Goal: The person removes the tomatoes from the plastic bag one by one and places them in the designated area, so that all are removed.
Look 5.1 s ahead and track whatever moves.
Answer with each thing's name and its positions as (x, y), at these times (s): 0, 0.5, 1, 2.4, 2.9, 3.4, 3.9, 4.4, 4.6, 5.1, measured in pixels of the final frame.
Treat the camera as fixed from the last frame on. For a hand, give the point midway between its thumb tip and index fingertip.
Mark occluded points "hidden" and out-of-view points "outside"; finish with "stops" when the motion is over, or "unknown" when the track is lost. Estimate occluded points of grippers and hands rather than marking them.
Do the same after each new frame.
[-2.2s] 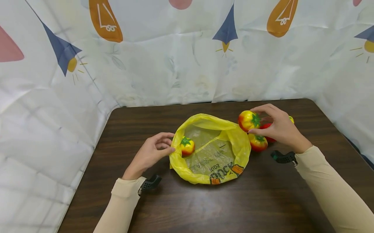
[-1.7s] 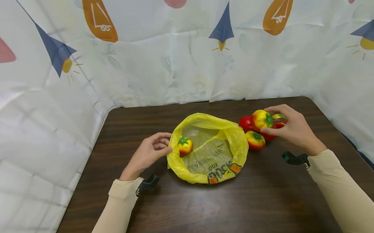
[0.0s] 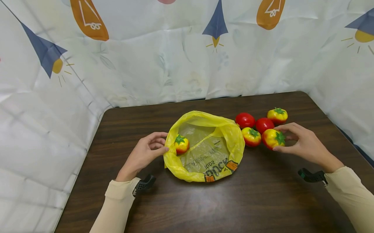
right hand: (272, 141) (270, 144) (270, 144) (243, 126) (221, 124) (203, 127) (189, 130) (181, 139) (178, 141) (175, 143)

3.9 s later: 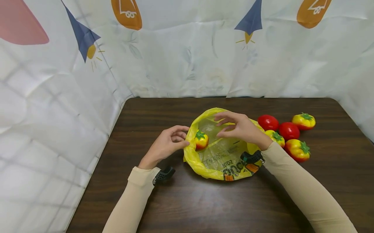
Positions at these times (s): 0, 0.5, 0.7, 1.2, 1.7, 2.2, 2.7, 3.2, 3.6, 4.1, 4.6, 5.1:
yellow-red tomato with green stem: (201, 140) (201, 140) (201, 140) (201, 140) (201, 140) (203, 138) (208, 134) (216, 131) (224, 129) (241, 125) (268, 121) (300, 121)
right hand: (211, 127) (202, 135) (198, 137) (195, 138) (195, 140) (199, 138) (205, 134) (214, 132) (223, 129) (240, 125) (267, 122) (300, 122)

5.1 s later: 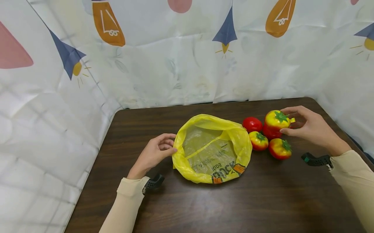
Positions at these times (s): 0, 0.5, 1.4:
yellow-red tomato with green stem: (278, 121) (289, 124) (295, 132)
right hand: (278, 122) (290, 124) (295, 133)

